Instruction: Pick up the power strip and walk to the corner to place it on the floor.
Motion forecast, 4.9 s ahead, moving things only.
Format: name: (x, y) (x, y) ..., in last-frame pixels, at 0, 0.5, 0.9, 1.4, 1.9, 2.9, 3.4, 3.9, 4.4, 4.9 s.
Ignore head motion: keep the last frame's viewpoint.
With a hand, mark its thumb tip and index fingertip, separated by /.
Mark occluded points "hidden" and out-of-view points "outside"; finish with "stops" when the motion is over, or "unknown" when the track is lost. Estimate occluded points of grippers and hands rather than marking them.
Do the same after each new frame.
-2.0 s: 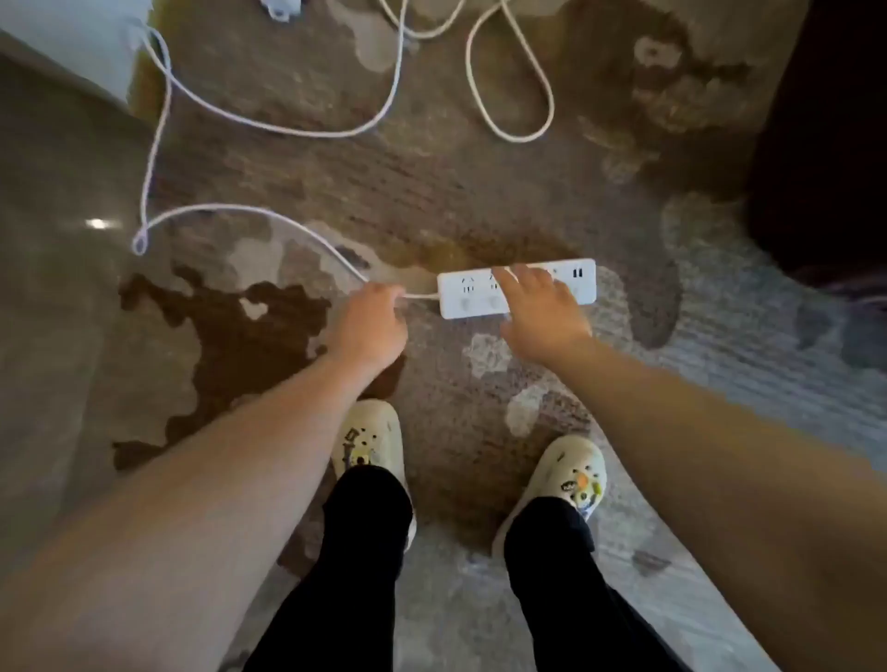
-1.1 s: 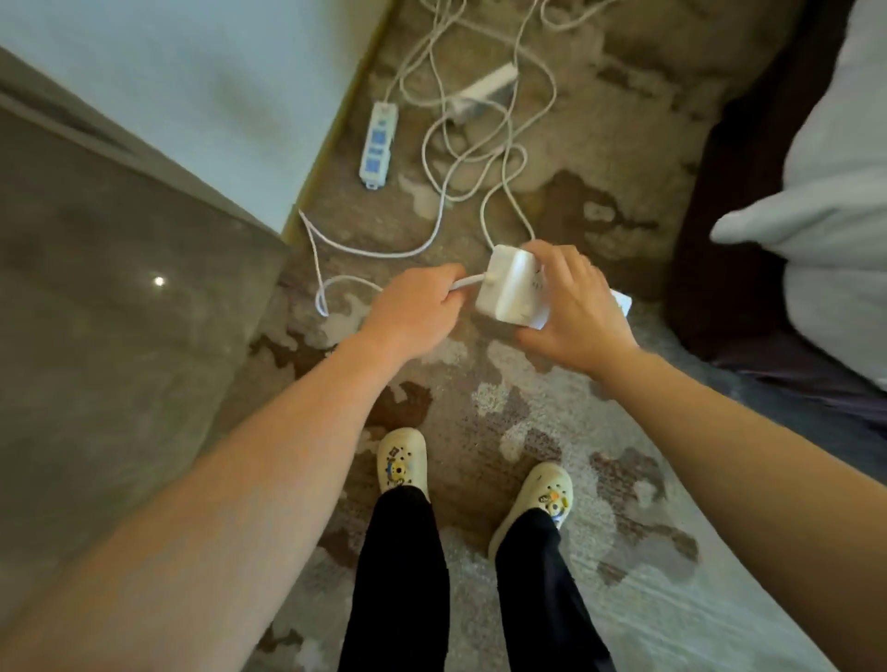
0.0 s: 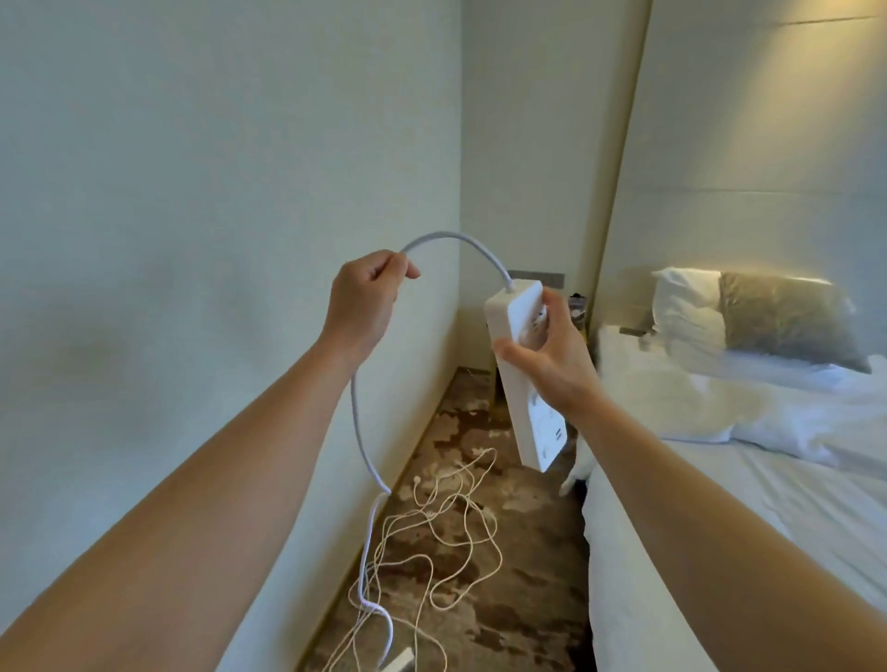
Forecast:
white power strip: (528, 374) (525, 321) (537, 270) (510, 248) (489, 239) (467, 302) (463, 368) (459, 390) stops
white power strip cable: (356, 388) (405, 367) (435, 299) (441, 286) (444, 222) (439, 326) (443, 397) (438, 419) stops
left hand: (398, 259)/(417, 280) (429, 299)/(434, 307) (469, 215)/(472, 221) (456, 239)/(461, 242) (443, 218)/(447, 217) (441, 322)/(445, 324) (442, 393)/(445, 397) (441, 411)/(444, 417) stops
right hand: (496, 342)/(525, 301) (493, 303)/(508, 274) (515, 258)/(528, 234) (492, 238)/(497, 221) (474, 234)/(477, 220) (463, 314)/(449, 308) (463, 381)/(448, 377) (460, 403)/(445, 400) (456, 407)/(443, 403) (449, 409)/(446, 401)

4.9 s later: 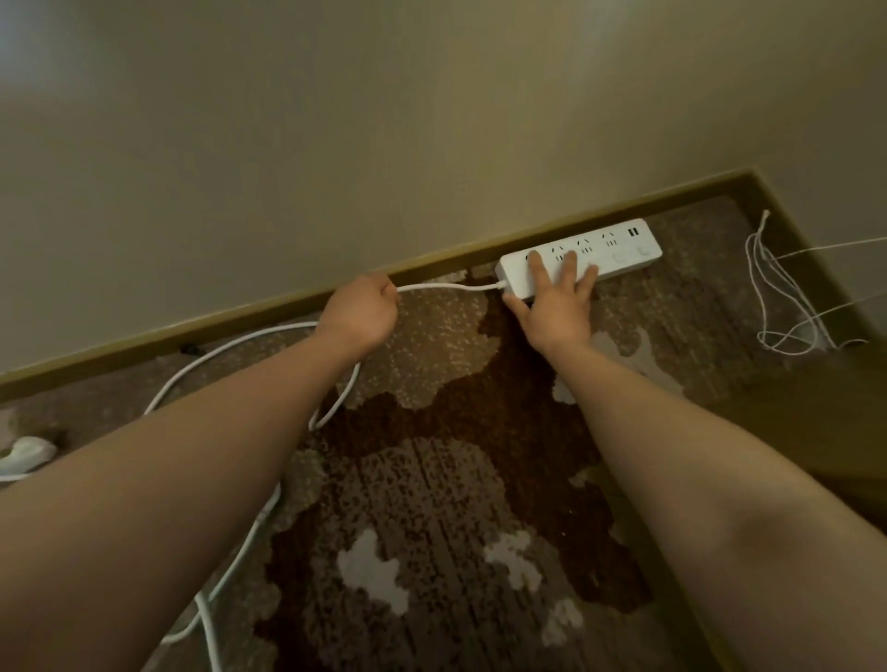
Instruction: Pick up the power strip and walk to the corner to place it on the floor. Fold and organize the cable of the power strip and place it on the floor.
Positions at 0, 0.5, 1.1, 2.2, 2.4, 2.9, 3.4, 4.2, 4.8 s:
white power strip cable: (402, 290) (423, 291) (372, 274) (296, 216) (293, 112) (413, 205) (449, 247) (489, 250) (409, 283)
left hand: (388, 287)/(395, 306) (407, 294)/(425, 309) (311, 307)/(320, 324) (182, 275)/(200, 317) (159, 212)/(192, 254) (203, 324)/(219, 349) (378, 317)/(390, 343) (333, 389)/(338, 409) (354, 234)/(367, 265)
right hand: (508, 293)/(536, 254) (491, 288)/(483, 253) (453, 262)/(456, 280) (427, 168)/(430, 210) (445, 172)/(437, 215) (600, 177)/(566, 198) (469, 227)/(437, 269) (518, 216)/(484, 254) (448, 255)/(426, 266)

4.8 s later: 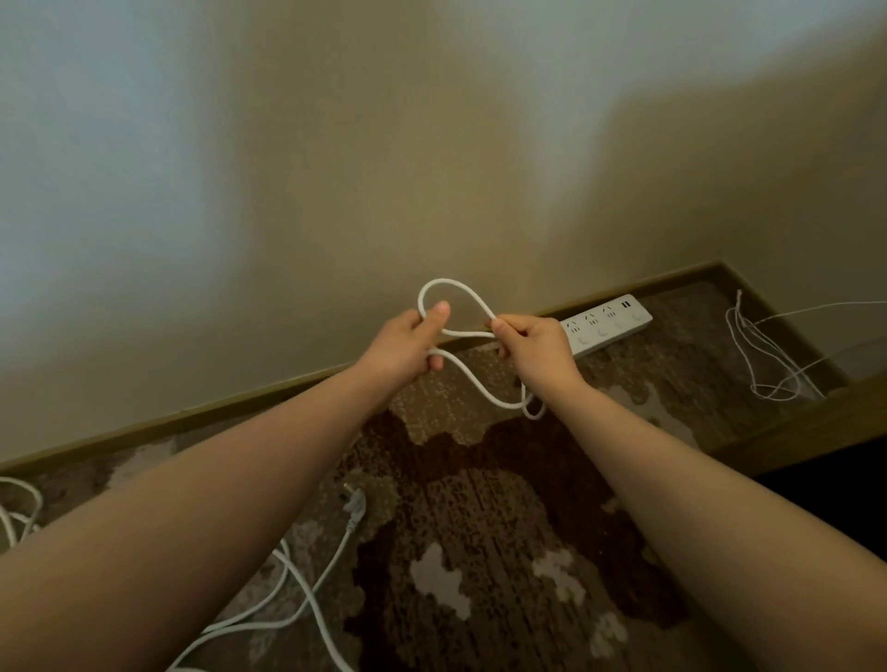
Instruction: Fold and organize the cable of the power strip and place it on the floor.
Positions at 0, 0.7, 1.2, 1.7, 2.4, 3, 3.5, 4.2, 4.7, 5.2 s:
white power strip cable: (474, 334) (493, 346) (554, 302) (548, 297) (570, 298) (495, 315) (503, 324) (519, 311) (572, 273) (585, 276)
left hand: (446, 303)/(449, 323) (458, 311)/(456, 332) (423, 382)/(423, 400) (395, 364)/(395, 378) (338, 378)/(340, 387) (478, 355)/(473, 369) (431, 371)/(429, 381) (392, 317)/(397, 330) (504, 238)/(526, 259) (369, 334)/(372, 349)
right hand: (497, 318)/(483, 325) (515, 341)/(497, 343) (563, 289)/(540, 299) (558, 287)/(546, 298) (583, 283)/(573, 296) (492, 308)/(486, 324) (507, 315)/(501, 334) (534, 305)/(546, 337) (587, 271)/(583, 308) (601, 270)/(594, 308)

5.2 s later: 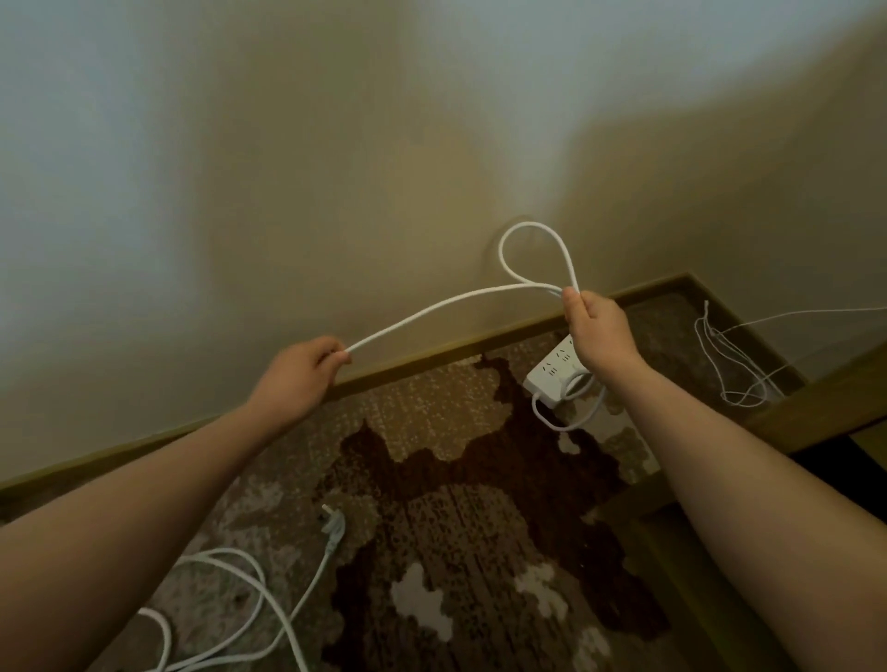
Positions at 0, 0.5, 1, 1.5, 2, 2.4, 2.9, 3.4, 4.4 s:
white power strip cable: (554, 291) (516, 309) (493, 319) (487, 318) (509, 315) (524, 308) (568, 316) (555, 312) (477, 354)
left hand: (344, 352)/(347, 367) (460, 343)/(473, 365) (475, 355)/(485, 379) (480, 349)/(487, 378) (457, 382)/(467, 399) (464, 420)/(473, 435) (369, 407)/(367, 422) (362, 432)/(371, 432) (477, 391)/(461, 400)
right hand: (570, 285)/(565, 322) (526, 308)/(508, 332) (496, 315)/(479, 339) (485, 324)/(474, 342) (501, 320)/(494, 341) (513, 305)/(508, 317) (562, 314)/(558, 327) (547, 307)/(548, 327) (468, 352)/(467, 368)

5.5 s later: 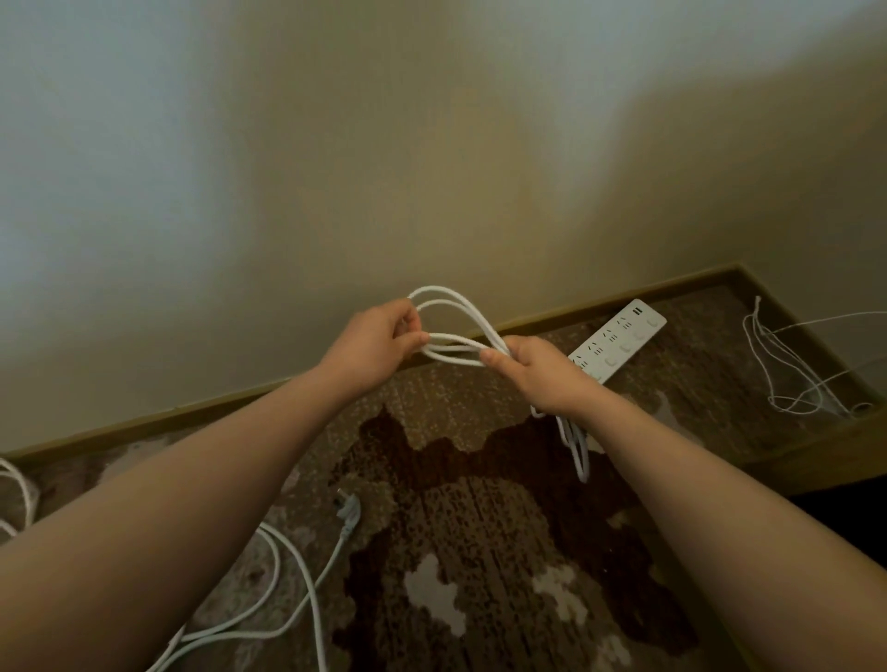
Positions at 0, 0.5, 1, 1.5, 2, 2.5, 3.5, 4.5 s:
white power strip cable: (492, 349) (563, 318) (569, 321) (556, 321) (520, 336) (518, 342) (576, 313) (591, 305)
left hand: (425, 336)/(415, 340) (386, 363)/(397, 383) (386, 334)/(399, 341) (476, 332)/(490, 359) (492, 371)/(505, 395) (514, 384)/(513, 410) (456, 424)/(461, 446) (348, 406)/(349, 425)
right hand: (481, 350)/(497, 375) (556, 307)/(566, 340) (566, 314)/(562, 346) (554, 318)/(555, 353) (519, 328)/(511, 358) (500, 341)/(496, 363) (564, 305)/(557, 322) (582, 297)/(592, 324)

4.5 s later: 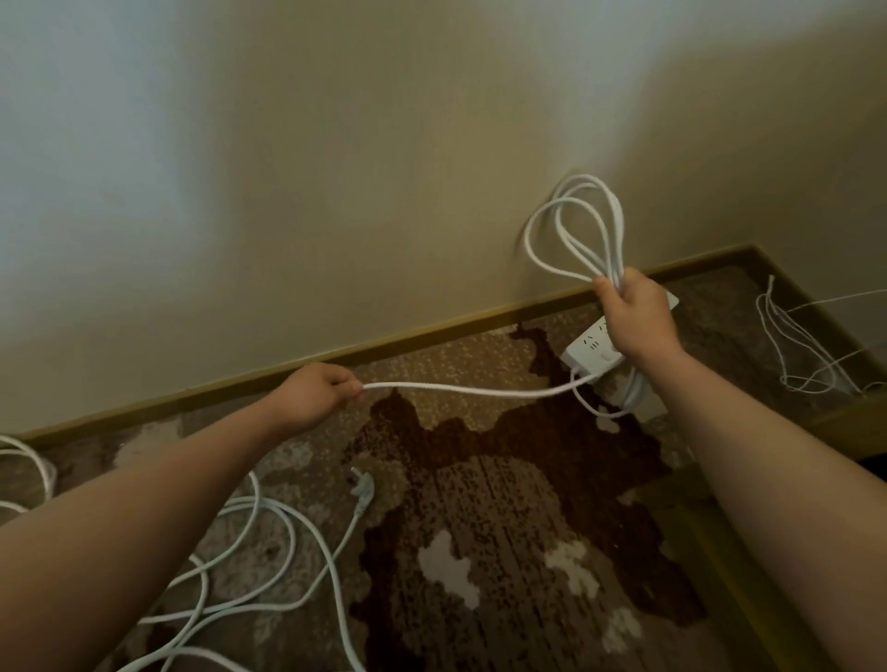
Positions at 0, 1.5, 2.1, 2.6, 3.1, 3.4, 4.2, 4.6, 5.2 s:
white power strip cable: (608, 281) (508, 339) (546, 315) (563, 314) (589, 311) (538, 317) (541, 317) (534, 328) (542, 312)
left hand: (362, 385)/(363, 404) (425, 301)/(409, 308) (374, 357)/(374, 378) (389, 244)/(409, 266) (426, 340)/(439, 355) (467, 347)/(483, 368) (505, 342)/(507, 360) (516, 355)/(519, 386) (501, 383)/(502, 408)
right hand: (598, 274)/(607, 302) (477, 343)/(492, 354) (528, 306)/(534, 324) (547, 304)/(552, 328) (574, 301)/(574, 323) (526, 308)/(531, 335) (518, 311)/(520, 331) (507, 331)/(519, 341) (524, 307)/(524, 324)

